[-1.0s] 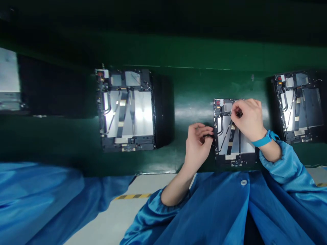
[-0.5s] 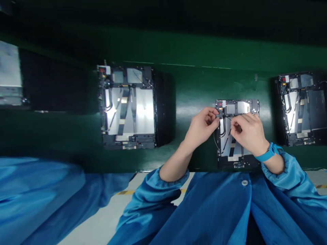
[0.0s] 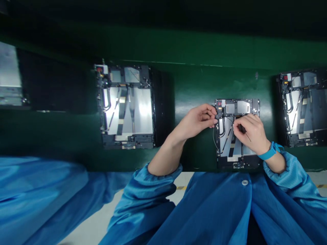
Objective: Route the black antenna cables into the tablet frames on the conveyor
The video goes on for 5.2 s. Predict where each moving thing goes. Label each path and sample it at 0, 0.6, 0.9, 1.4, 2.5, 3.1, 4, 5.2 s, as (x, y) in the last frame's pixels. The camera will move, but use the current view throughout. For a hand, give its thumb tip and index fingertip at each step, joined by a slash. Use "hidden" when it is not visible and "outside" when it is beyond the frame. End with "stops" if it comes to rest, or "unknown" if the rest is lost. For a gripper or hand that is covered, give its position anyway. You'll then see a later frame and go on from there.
thin black antenna cable: (234, 123) (235, 125) (235, 123) (238, 126) (242, 120) (249, 118) (247, 114) hidden
left hand: (219, 124)/(214, 116) (217, 115)/(218, 119) (218, 114)/(215, 119) (214, 116)/(215, 112) (226, 132)/(232, 121) (244, 116)/(243, 119) (243, 113)/(243, 116) (208, 136)/(210, 139)
right hand: (237, 124)/(234, 129) (240, 126)/(236, 129) (237, 126)/(233, 129) (242, 130)/(240, 129) (253, 121)/(252, 121) (254, 118)/(256, 120) (249, 116)/(252, 113) (218, 139)/(212, 140)

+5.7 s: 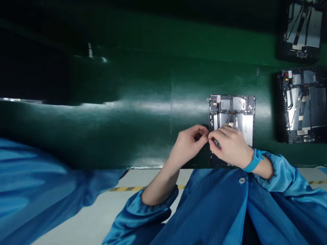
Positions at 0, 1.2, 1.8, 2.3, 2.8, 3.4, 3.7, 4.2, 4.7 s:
left hand: (208, 135)/(208, 135) (209, 142)/(208, 137) (211, 143)/(213, 145) (215, 145)/(207, 141) (213, 139)/(206, 138) (213, 136)/(204, 135) (212, 131)/(206, 128) (209, 129)/(203, 123) (210, 118)/(203, 112)
right hand: (211, 139)/(211, 141) (215, 140)/(213, 142) (212, 141)/(208, 143) (213, 132)/(212, 137) (214, 123)/(211, 129) (213, 121)/(210, 127) (213, 114)/(209, 119) (212, 112)/(208, 117) (219, 107)/(212, 106)

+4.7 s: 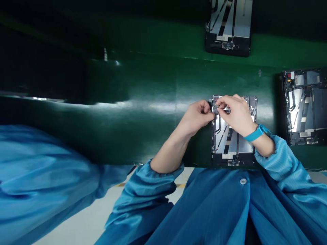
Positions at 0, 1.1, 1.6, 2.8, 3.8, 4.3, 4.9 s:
open tablet frame: (235, 131) (197, 125) (118, 104) stops
open tablet frame: (229, 22) (229, 22) outside (241, 127) stops
thin black antenna cable: hidden hidden hidden hidden (240, 107) (240, 118) (238, 117)
left hand: (212, 118)/(204, 112) (173, 111)/(168, 98) (174, 40)/(173, 38) (218, 148)/(217, 143) (224, 115)/(222, 116) (206, 119)/(205, 119) (223, 113)/(219, 110)
right hand: (220, 107)/(214, 107) (235, 127)/(236, 109) (238, 121)/(233, 117) (255, 108)/(258, 99) (240, 107)/(237, 111) (239, 115)/(236, 120) (237, 115)/(236, 120)

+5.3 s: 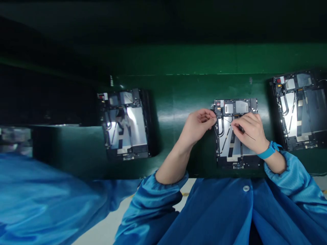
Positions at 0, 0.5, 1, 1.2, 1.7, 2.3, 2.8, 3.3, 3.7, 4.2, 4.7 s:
open tablet frame: (237, 133) (237, 133) (237, 133) (230, 136) (226, 139) stops
thin black antenna cable: (234, 124) (235, 123) (242, 123) (236, 127) (230, 118) (242, 120) (244, 119) (243, 116) (242, 115) (239, 118) hidden
left hand: (217, 120)/(215, 118) (217, 114)/(217, 119) (217, 114)/(217, 112) (209, 119)/(207, 114) (219, 132)/(221, 130) (236, 122)/(238, 120) (237, 117)/(238, 120) (238, 115)/(239, 117) (238, 115)/(237, 117) (225, 110)/(225, 104) (203, 121)/(204, 125)
right hand: (234, 123)/(232, 128) (237, 123)/(232, 125) (245, 125)/(245, 127) (240, 129)/(239, 132) (238, 119)/(232, 119) (247, 120)/(248, 121) (247, 120)/(251, 121) (241, 117)/(246, 113) (241, 118)/(246, 114) (243, 118)/(245, 114) (224, 132)/(219, 134)

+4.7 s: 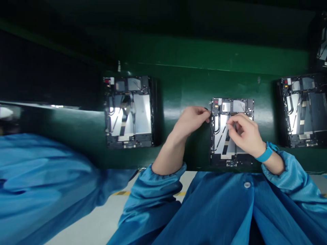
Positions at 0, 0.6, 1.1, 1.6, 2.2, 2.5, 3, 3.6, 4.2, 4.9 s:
left hand: (210, 115)/(210, 119) (209, 119)/(210, 119) (210, 136)/(205, 131) (213, 142)/(206, 141) (214, 135)/(206, 134) (214, 135)/(206, 134) (213, 128)/(206, 127) (212, 130)/(205, 125) (212, 130)/(205, 123) (215, 117)/(206, 112)
right hand: (232, 126)/(227, 126) (214, 132)/(212, 129) (216, 135)/(216, 141) (213, 130)/(213, 136) (212, 127)/(212, 132) (213, 125)/(212, 130) (214, 119)/(212, 124) (214, 116)/(211, 121) (214, 113)/(211, 118) (221, 109)/(215, 110)

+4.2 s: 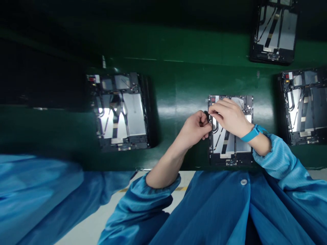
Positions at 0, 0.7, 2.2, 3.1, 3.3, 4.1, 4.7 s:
open tablet frame: (275, 32) (275, 32) (275, 32) outside (246, 49) (239, 129) (237, 129)
left hand: (210, 129)/(202, 122) (213, 116)/(203, 110) (178, 75)/(175, 65) (250, 27)/(232, 37) (229, 78)/(216, 84) (220, 107)/(218, 107) (202, 110)/(202, 111)
right hand: (212, 112)/(208, 116) (218, 107)/(212, 108) (227, 124)/(222, 116) (228, 123)/(223, 121) (236, 136)/(231, 137) (241, 103)/(236, 101) (242, 102)/(236, 103)

